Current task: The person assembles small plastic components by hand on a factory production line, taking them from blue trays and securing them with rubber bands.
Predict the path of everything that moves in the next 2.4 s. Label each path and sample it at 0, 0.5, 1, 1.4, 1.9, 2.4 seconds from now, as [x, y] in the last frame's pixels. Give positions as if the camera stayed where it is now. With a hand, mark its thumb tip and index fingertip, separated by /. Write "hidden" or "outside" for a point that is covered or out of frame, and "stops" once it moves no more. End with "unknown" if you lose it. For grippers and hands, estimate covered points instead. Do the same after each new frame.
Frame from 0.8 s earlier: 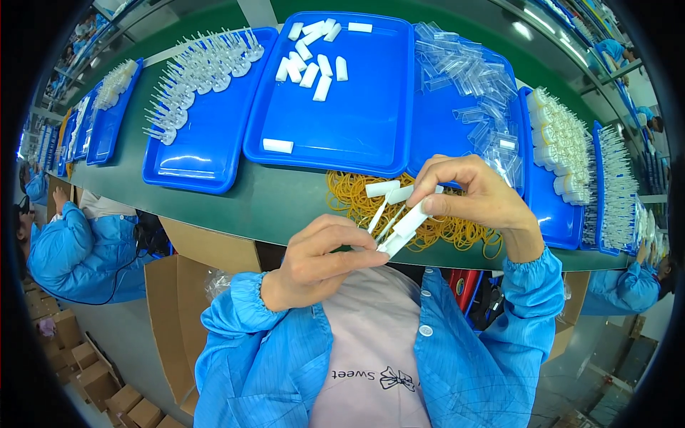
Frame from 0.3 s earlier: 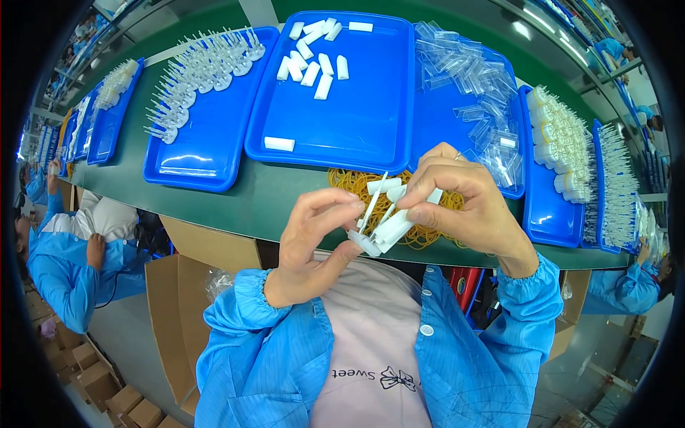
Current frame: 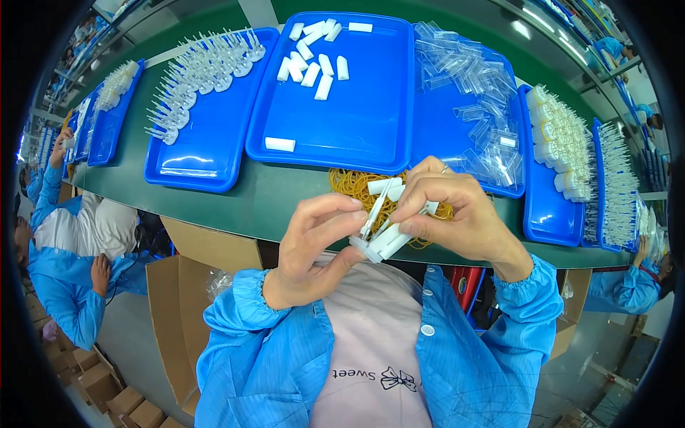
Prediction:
white pronged plastic holder: [374, 241] [376, 222] [388, 235] [404, 241] [405, 238] [409, 247]
white plastic sleeve: [385, 238] [386, 209] [400, 228] [416, 235] [414, 239] [418, 253]
white plastic sleeve: [431, 203] [431, 203] [456, 177] [446, 174] [443, 210] [443, 232]
left hand: [362, 249]/[363, 217] [357, 229]/[363, 212] [366, 246]/[375, 232] [384, 258]/[392, 245] [375, 262]/[401, 257] [375, 275]/[406, 270]
right hand: [400, 229]/[399, 220] [453, 190]/[447, 170] [450, 188]/[449, 153] [451, 180]/[440, 147] [457, 198]/[444, 182] [449, 216]/[449, 213]

